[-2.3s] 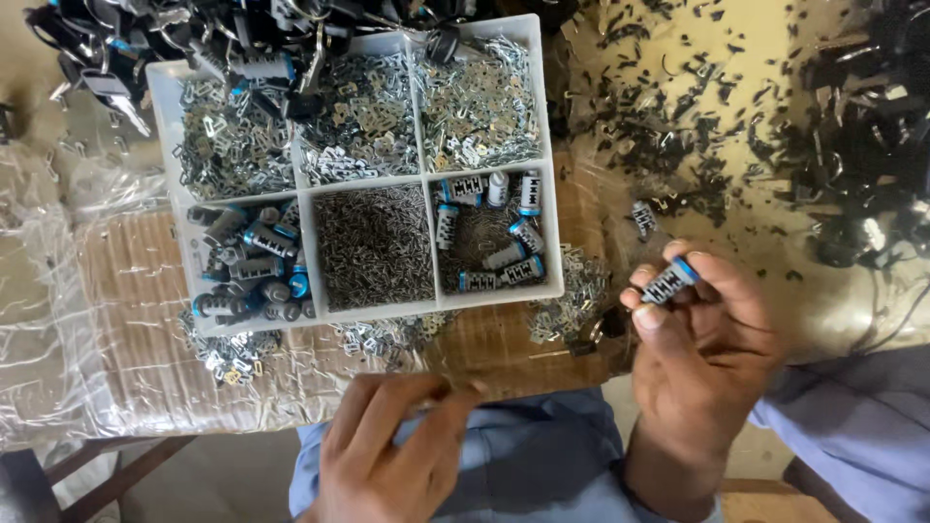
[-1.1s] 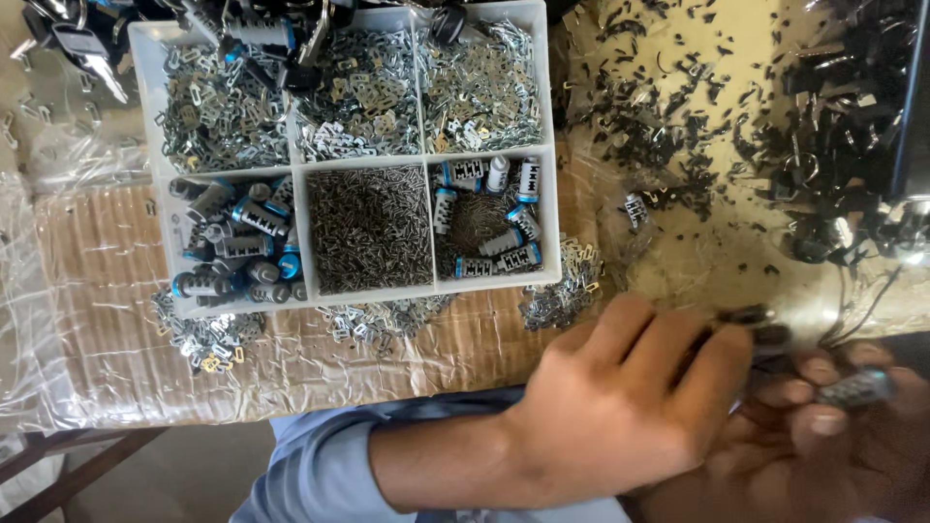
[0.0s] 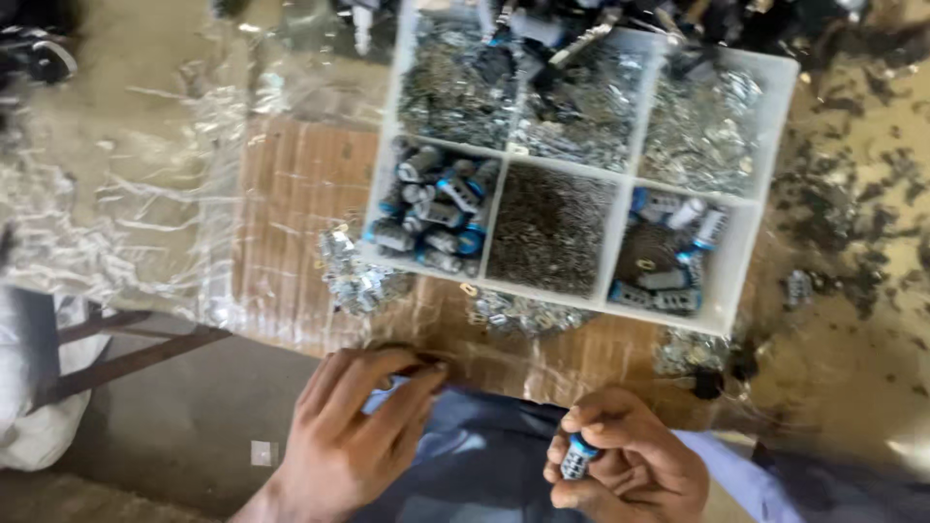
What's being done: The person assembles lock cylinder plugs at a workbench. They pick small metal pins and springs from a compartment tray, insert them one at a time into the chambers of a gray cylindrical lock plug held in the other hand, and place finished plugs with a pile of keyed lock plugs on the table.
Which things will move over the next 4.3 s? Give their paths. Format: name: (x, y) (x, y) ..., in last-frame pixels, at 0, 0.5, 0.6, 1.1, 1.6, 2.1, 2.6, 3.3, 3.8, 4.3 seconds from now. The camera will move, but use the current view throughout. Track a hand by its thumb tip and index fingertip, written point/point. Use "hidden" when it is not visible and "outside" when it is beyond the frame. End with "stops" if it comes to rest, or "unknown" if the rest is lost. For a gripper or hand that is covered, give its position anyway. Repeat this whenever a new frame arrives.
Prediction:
gray lock plug with blue cap: (578, 456) (538, 447) (537, 456) (551, 441) (577, 455) (644, 484) (630, 491) (570, 456) (650, 492) (586, 472)
left hand: (422, 399)/(434, 372) (422, 375)/(397, 313) (424, 375)/(394, 311) (455, 426)/(445, 413) (563, 458)/(571, 444) (589, 426)/(625, 393) (575, 419)/(597, 391) (535, 481)/(582, 471) (599, 436)/(614, 380) (504, 434)/(531, 413)
right hand: (564, 486)/(596, 425) (525, 484)/(546, 431) (518, 480)/(539, 429) (535, 464)/(560, 411) (564, 475)/(586, 422) (617, 508)/(651, 460) (604, 511)/(643, 465) (546, 498)/(577, 455) (622, 517)/(669, 474) (570, 492)/(602, 449)

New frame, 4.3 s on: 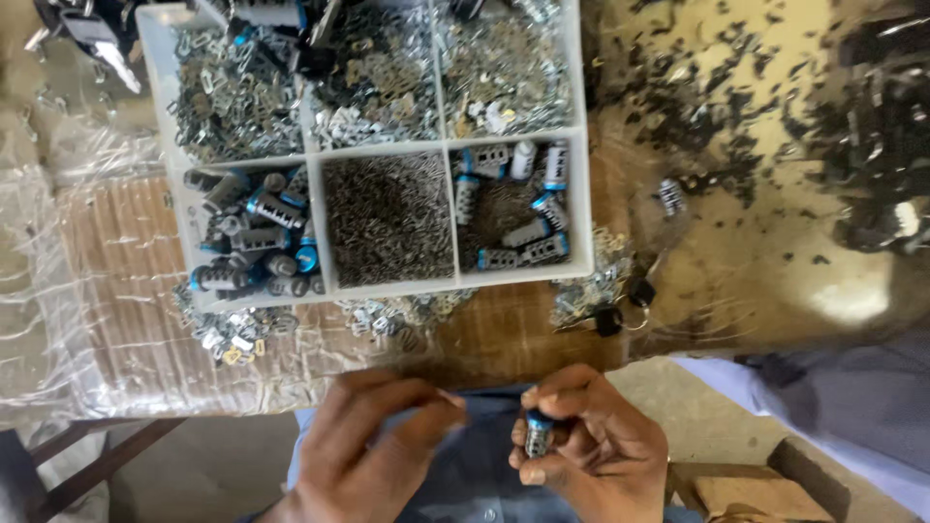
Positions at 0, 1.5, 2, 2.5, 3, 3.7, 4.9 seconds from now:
gray lock plug with blue cap: (538, 433) (514, 422) (516, 430) (589, 428) (584, 439) (580, 449) (539, 457)
left hand: (438, 424)/(451, 397) (492, 448)/(494, 436) (496, 441)/(499, 441) (509, 381)/(531, 336) (529, 372)/(517, 313) (529, 380)/(530, 297) (509, 465)/(507, 429)
right hand: (527, 457)/(546, 405) (509, 449)/(522, 398) (509, 460)/(521, 415) (569, 469)/(595, 411) (565, 469)/(593, 417) (565, 472)/(591, 422) (542, 488)/(550, 433)

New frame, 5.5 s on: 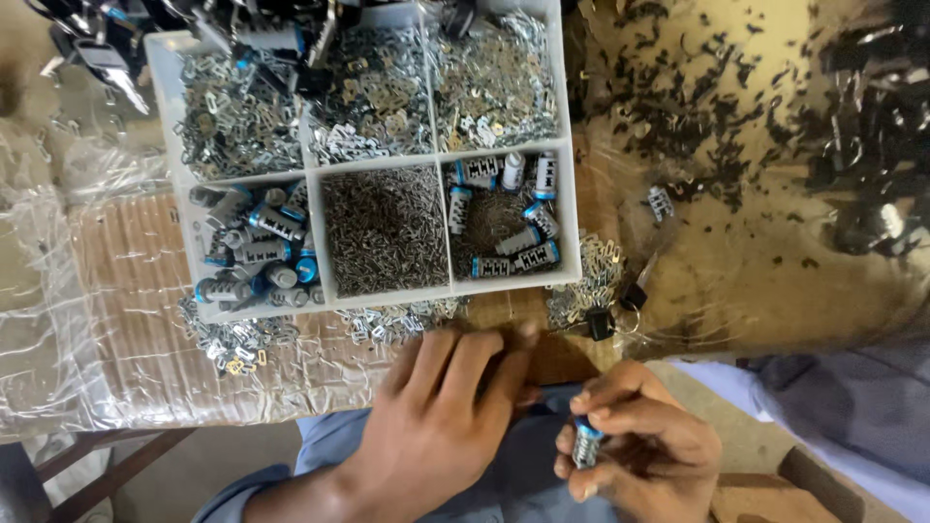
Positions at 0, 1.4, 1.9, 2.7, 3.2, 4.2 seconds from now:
gray lock plug with blue cap: (586, 443) (545, 458) (709, 363) hidden hidden hidden
gray lock plug with blue cap: (542, 219) (542, 219) (542, 219) (542, 219) (571, 181) (432, 209)
left hand: (504, 395)/(513, 347) (550, 491)/(552, 463) (578, 371)/(595, 336) (377, 370)/(362, 339) (401, 221)/(393, 211) (399, 236)/(380, 208)
right hand: (571, 472)/(594, 414) (545, 483)/(546, 431) (699, 374)/(724, 360) (484, 385)/(496, 324) (555, 226)/(534, 207) (460, 234)/(448, 180)

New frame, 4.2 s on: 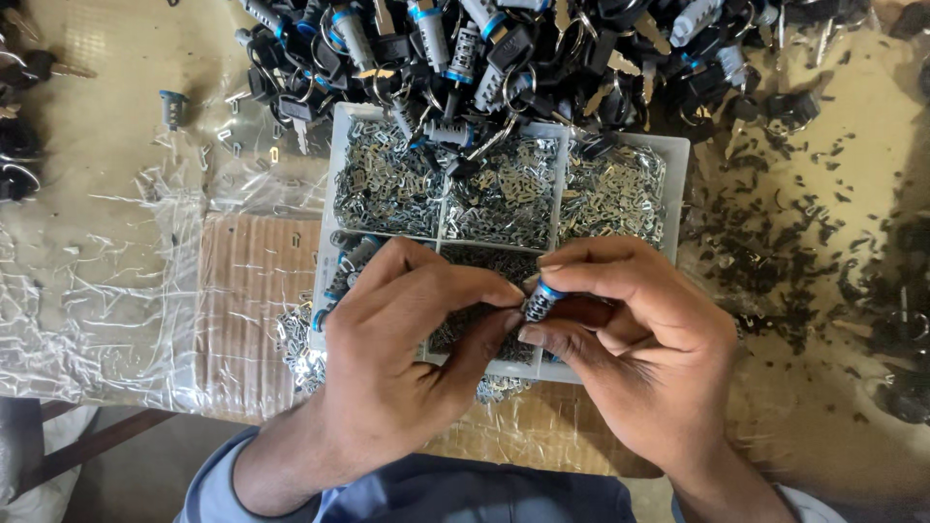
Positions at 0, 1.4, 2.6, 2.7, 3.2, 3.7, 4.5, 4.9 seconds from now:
gray lock plug with blue cap: (542, 301) (531, 318) (542, 315) (542, 315) (544, 310) (561, 283) (537, 311) (540, 308)
left hand: (502, 313)/(500, 291) (507, 322)/(479, 310) (512, 320)/(486, 299) (514, 319)/(485, 299) (512, 322)/(488, 308) (518, 308)/(510, 290) (509, 329)/(497, 313) (509, 323)/(484, 300)
right hand: (548, 320)/(556, 275) (544, 327)/(545, 297) (552, 327)/(567, 292) (550, 326)/(565, 292) (553, 323)/(565, 288) (557, 307)/(577, 257) (554, 321)/(561, 289) (554, 325)/(561, 285)

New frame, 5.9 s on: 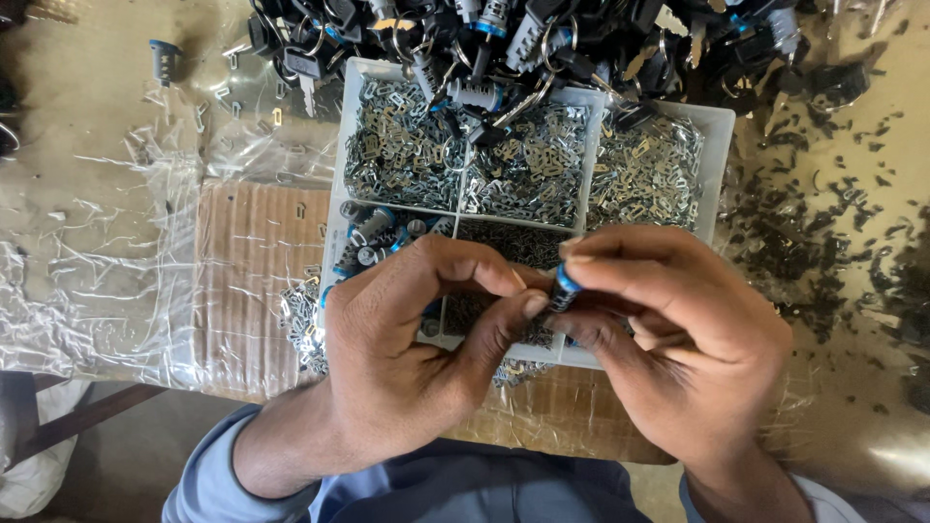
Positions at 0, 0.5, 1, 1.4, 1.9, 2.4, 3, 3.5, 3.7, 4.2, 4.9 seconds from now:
gray lock plug with blue cap: (564, 288) (566, 287) (565, 297) (562, 298) (569, 324) (579, 303) (583, 273) (596, 265) (605, 262) (588, 269) (585, 272)
left hand: (530, 300)/(498, 280) (540, 306)/(502, 295) (538, 303)/(493, 282) (542, 309)/(493, 287) (541, 319)/(483, 294) (548, 304)/(514, 271) (535, 296)/(529, 275) (543, 298)/(527, 282) (550, 302)/(537, 282) (542, 297)/(536, 278) (529, 291)/(539, 271)
right hand: (573, 299)/(582, 260) (573, 307)/(587, 267) (562, 320)/(580, 273) (558, 324)/(574, 274) (551, 328)/(589, 305) (566, 297)/(595, 267) (586, 295)/(609, 248) (585, 279)/(611, 237) (594, 288)/(629, 231) (588, 287)/(613, 237) (580, 290)/(604, 245)

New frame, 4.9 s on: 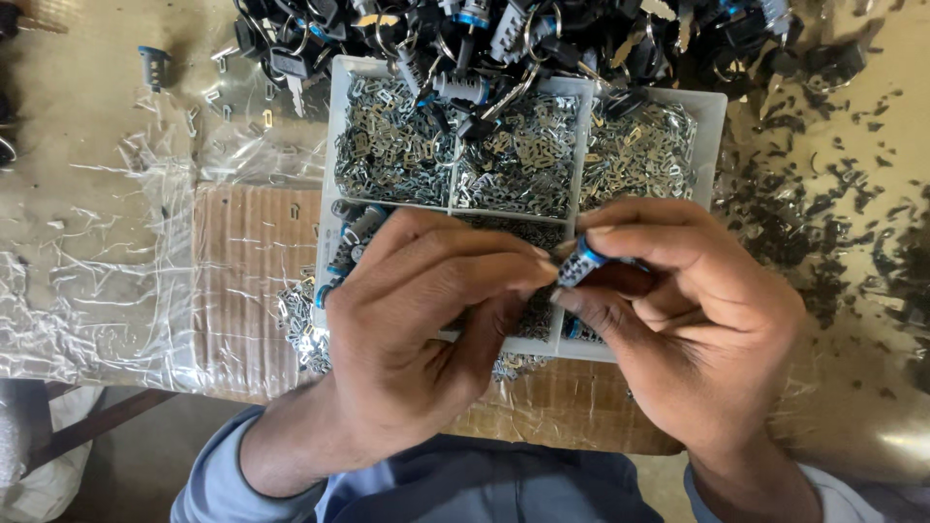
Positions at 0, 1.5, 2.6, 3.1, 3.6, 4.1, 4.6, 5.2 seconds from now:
gray lock plug with blue cap: (580, 263) (585, 251) (574, 286) (589, 266) (707, 356) (597, 498) (615, 457) (788, 420)
black-headed keys on a ring: hidden hidden hidden hidden hidden hidden (821, 181) (711, 390)
left hand: (523, 283)/(532, 263) (537, 283)/(530, 263) (534, 294)/(517, 271) (520, 275)/(517, 252) (506, 304)/(529, 287) (920, 209)/outside (655, 280)/(757, 254) (630, 448)/(670, 416)
right hand: (576, 281)/(598, 235) (578, 275)/(602, 219) (575, 297)/(599, 267) (581, 286)/(611, 246) (701, 385)/(745, 335) outside/(622, 486) (597, 483)/(632, 451) (746, 434)/(816, 420)

